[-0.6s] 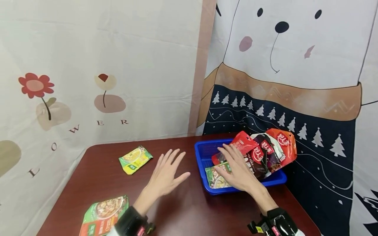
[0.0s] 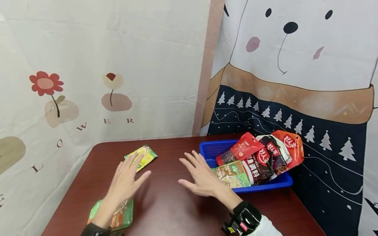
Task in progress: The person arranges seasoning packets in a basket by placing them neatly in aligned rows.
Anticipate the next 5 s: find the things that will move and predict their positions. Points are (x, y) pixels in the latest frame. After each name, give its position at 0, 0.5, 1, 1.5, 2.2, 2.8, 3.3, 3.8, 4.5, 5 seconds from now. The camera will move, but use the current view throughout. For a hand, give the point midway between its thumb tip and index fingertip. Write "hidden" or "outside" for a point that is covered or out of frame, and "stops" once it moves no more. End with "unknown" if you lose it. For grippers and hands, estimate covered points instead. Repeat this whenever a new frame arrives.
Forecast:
yellow corn soup packet: (142, 157) (142, 157) (142, 157) (141, 158) (145, 161) (150, 166) (161, 175) (171, 162) (179, 164) (197, 164)
left hand: (147, 164) (123, 159) (127, 155) (129, 158) (133, 159) (147, 156) (163, 162) (152, 156) (168, 173) (185, 166)
right hand: (180, 171) (157, 169) (148, 164) (144, 168) (148, 175) (161, 160) (162, 172) (176, 161) (182, 161) (203, 160)

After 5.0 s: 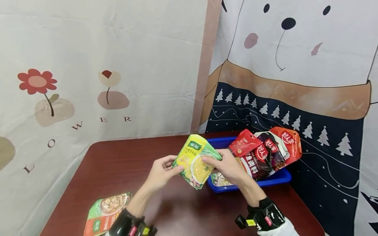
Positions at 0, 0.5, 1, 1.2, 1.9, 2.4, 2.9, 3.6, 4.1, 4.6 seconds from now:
yellow corn soup packet: (196, 161) (221, 155) (229, 154) (232, 155) (225, 167) (220, 171) (218, 175) (219, 177) (219, 177) (221, 182)
left hand: (184, 164) (208, 155) (218, 152) (213, 149) (205, 162) (202, 163) (198, 165) (197, 165) (192, 163) (164, 168)
right hand: (202, 158) (228, 154) (236, 154) (238, 154) (230, 165) (225, 171) (227, 174) (233, 172) (228, 161) (211, 162)

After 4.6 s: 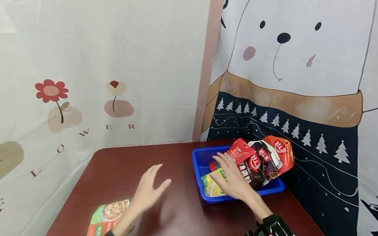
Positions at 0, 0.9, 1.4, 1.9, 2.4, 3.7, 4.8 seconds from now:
orange and green soup packet: (109, 219) (109, 219) (111, 218) (113, 218) (125, 210) (171, 173) (181, 180)
left hand: (166, 172) (102, 200) (98, 215) unknown
right hand: (212, 167) (135, 202) (117, 216) (119, 221) (131, 208) (177, 175) (186, 175)

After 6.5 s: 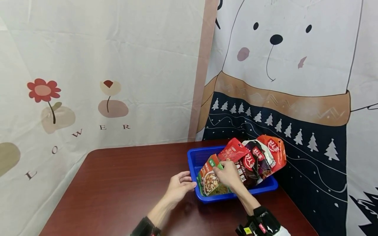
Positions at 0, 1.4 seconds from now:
right hand: (216, 171) (228, 173)

